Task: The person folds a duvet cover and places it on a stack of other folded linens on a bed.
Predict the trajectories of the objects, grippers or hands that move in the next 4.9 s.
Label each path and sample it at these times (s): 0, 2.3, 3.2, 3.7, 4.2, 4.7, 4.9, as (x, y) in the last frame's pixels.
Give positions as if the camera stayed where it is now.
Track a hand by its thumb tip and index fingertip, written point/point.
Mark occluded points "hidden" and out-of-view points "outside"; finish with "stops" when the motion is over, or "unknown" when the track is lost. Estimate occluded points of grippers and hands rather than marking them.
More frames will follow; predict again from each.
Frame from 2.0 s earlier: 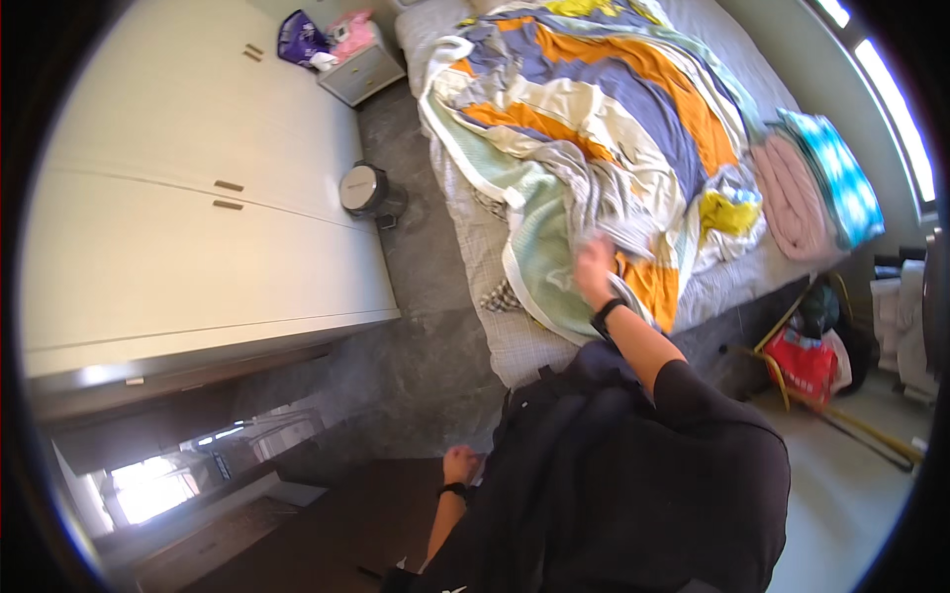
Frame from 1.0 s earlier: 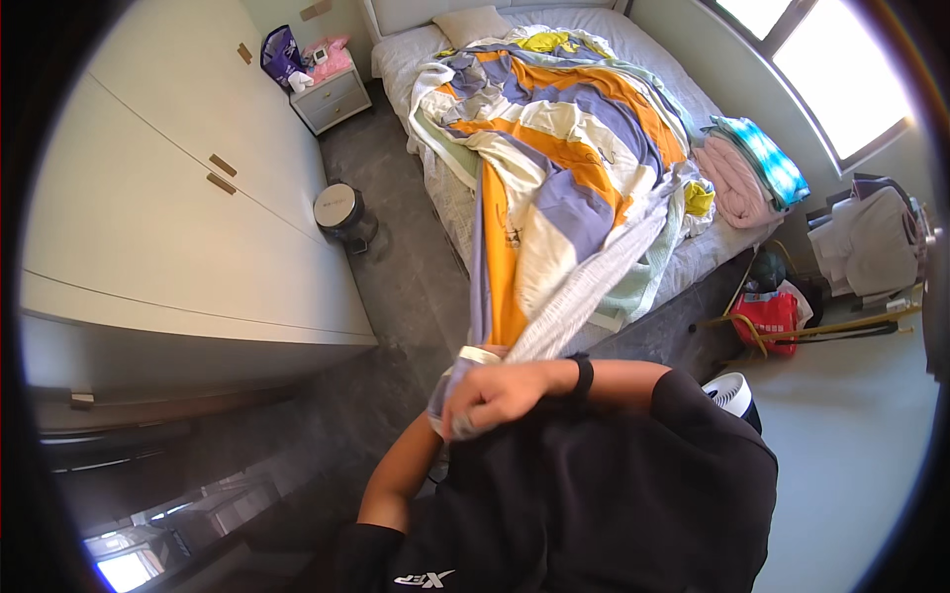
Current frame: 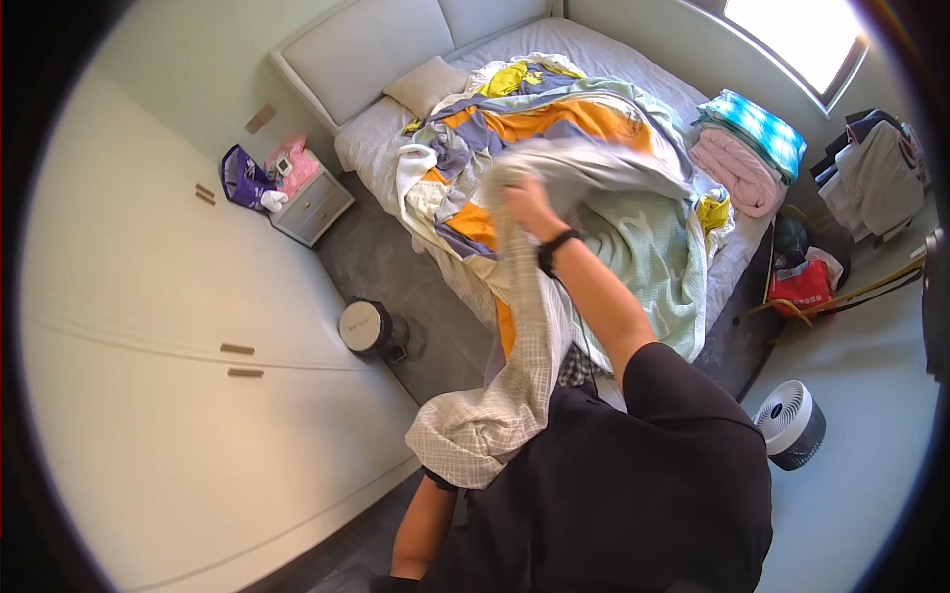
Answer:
striped duvet cover with grey checked back: (527, 185) (376, 50) (434, 115) (419, 95) (362, 29) (468, 108) (461, 126)
left hand: (474, 415)/(475, 399) (334, 83)/(334, 89) (429, 162)/(438, 139) (410, 124)/(411, 133) (321, 59)/(323, 76) (398, 174)/(398, 176) (421, 194)/(423, 200)
right hand: (501, 191)/(501, 196) (332, 5)/outside (429, 275)/(428, 280) (450, 196)/(434, 206) outside (487, 207)/(496, 213) (461, 220)/(470, 224)

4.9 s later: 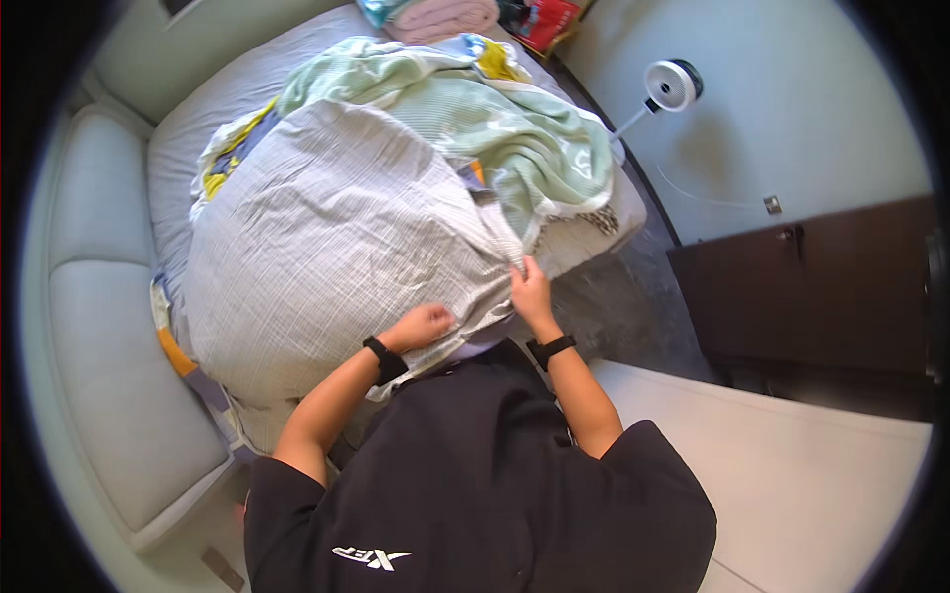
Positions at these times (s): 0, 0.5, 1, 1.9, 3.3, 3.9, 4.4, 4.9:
striped duvet cover with grey checked back: (349, 245) (374, 226) (421, 236) (510, 187) (637, 72) (653, 50) (543, 92) (550, 60)
left hand: (449, 318)/(444, 321) (491, 273)/(465, 257) (506, 242)/(502, 246) (627, 175)/(628, 182) (670, 70)/(668, 71) (738, 78)/(732, 79) (670, 162)/(666, 170) (595, 104)/(583, 107)
right hand: (511, 269)/(514, 262) (501, 329)/(505, 325) (600, 292)/(592, 298) (691, 227)/(688, 237) (631, 77)/(617, 70) (539, 17)/(533, 27) (485, 34)/(483, 44) (577, 55)/(577, 51)

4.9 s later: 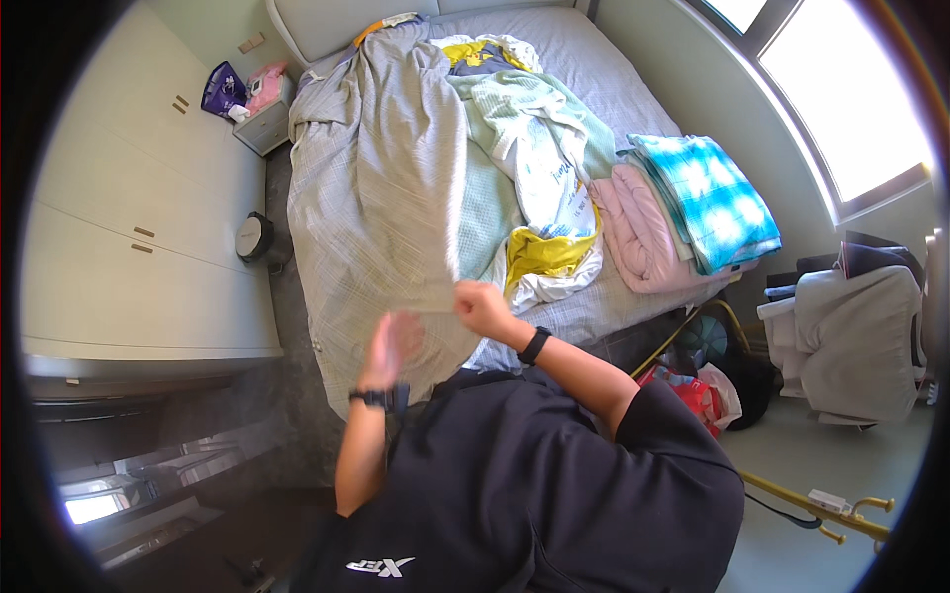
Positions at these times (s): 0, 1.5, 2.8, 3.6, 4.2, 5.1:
striped duvet cover with grey checked back: (378, 193) (334, 175) (365, 153) (374, 180) (347, 198) (348, 186)
left hand: (400, 321)/(417, 321) (408, 313)/(393, 290) (374, 252)/(390, 248) (390, 272)/(408, 282) (402, 302)/(410, 302) (370, 249)/(394, 243)
right hand: (467, 302)/(473, 302) (370, 245)/(361, 243) (395, 260)/(385, 253) (447, 184)/(434, 186) (384, 296)/(378, 287) (403, 253)/(401, 236)

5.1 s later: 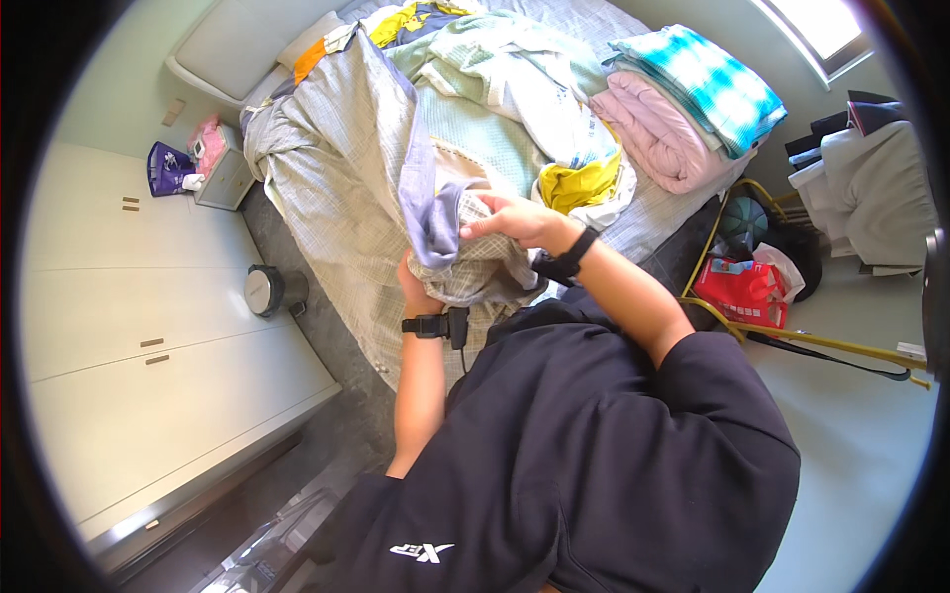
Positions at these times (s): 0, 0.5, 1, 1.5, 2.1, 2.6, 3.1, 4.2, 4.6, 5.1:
striped duvet cover with grey checked back: (364, 185) (406, 178) (546, 82) (520, 165) (491, 211) (450, 205) (421, 205) (449, 248) (418, 278) (445, 254)
left hand: (415, 243)/(437, 227) (496, 226)/(527, 218) (684, 160)/(677, 114) (602, 270)/(590, 274) (545, 334)/(540, 336) (495, 339)/(459, 333) (472, 396)/(469, 396) (442, 445)/(447, 446) (420, 397)/(453, 399) (421, 411)/(425, 409)
right hand: (464, 232)/(451, 216) (525, 323)/(514, 293) (808, 61)/(796, 52) (788, 125)/(784, 125) (619, 249)/(616, 248) (572, 288)/(579, 294) (509, 331)/(513, 325) (456, 351)/(446, 340) (420, 420)/(431, 419) (424, 432)/(424, 426)

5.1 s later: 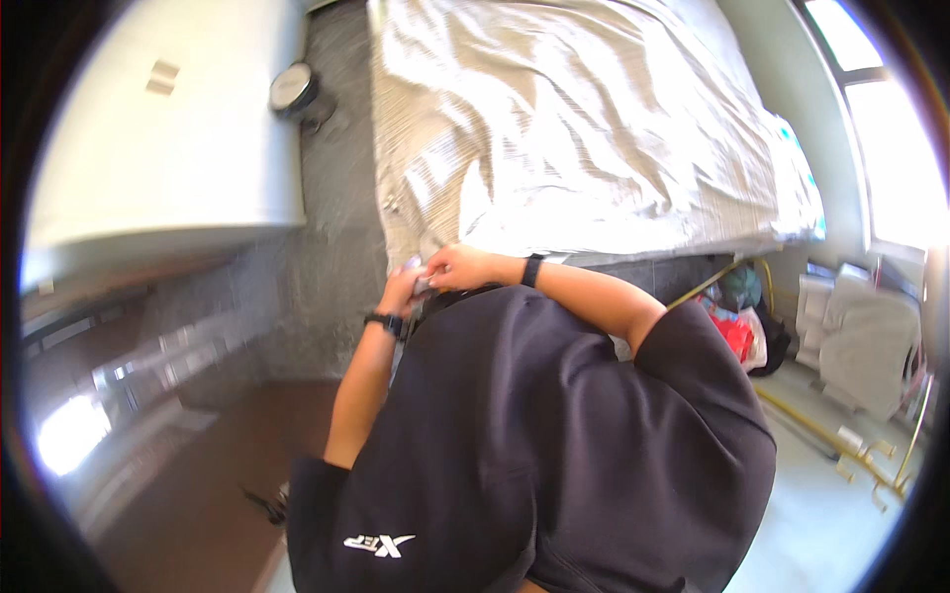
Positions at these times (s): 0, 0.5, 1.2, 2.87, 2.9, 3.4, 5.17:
striped duvet cover with grey checked back: (557, 133) (606, 120) (628, 136) (718, 93) (717, 94) (687, 90) (662, 47)
left hand: (424, 266)/(426, 267) (298, 369)/(294, 373) (535, 192)/(536, 187) (728, 169)/(720, 178) (732, 170)/(724, 177) (723, 172)/(721, 169) (528, 220)/(515, 212)
right hand: (432, 282)/(431, 278) (579, 241)/(579, 244) (656, 294)/(651, 298) (733, 170)/(731, 149) (729, 172)/(726, 150) (718, 175)/(710, 151) unknown

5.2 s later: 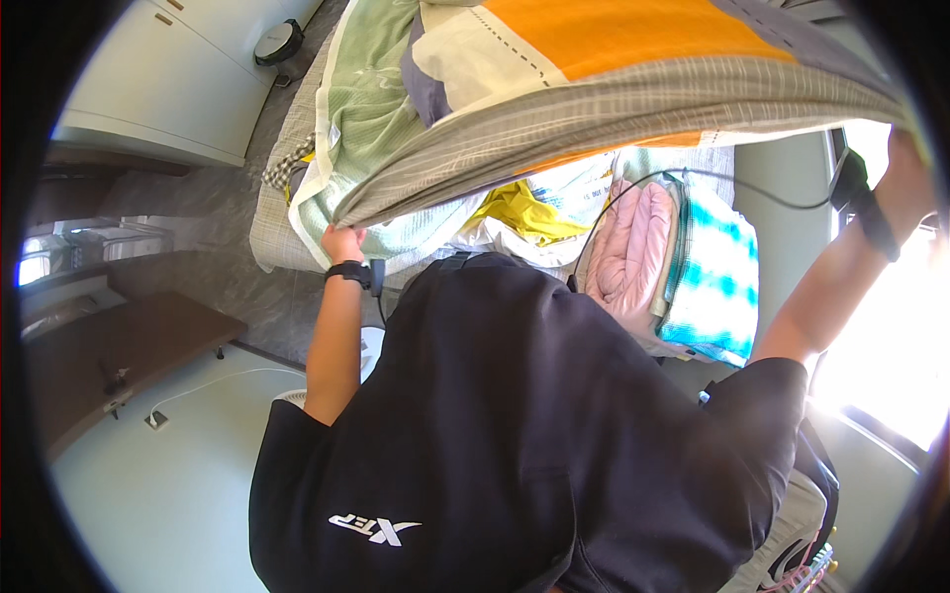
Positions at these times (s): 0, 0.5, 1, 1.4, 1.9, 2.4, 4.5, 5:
striped duvet cover with grey checked back: (594, 82) (547, 126) (515, 150) (502, 144) (507, 171) (499, 186) (462, 123) (462, 123)
left hand: (352, 222)/(346, 211) (353, 222)/(348, 210) (308, 318)/(307, 322) (292, 296)/(286, 291) (278, 289)/(284, 289) (257, 309)/(255, 309) (280, 323)/(277, 325) (401, 317)/(396, 314)

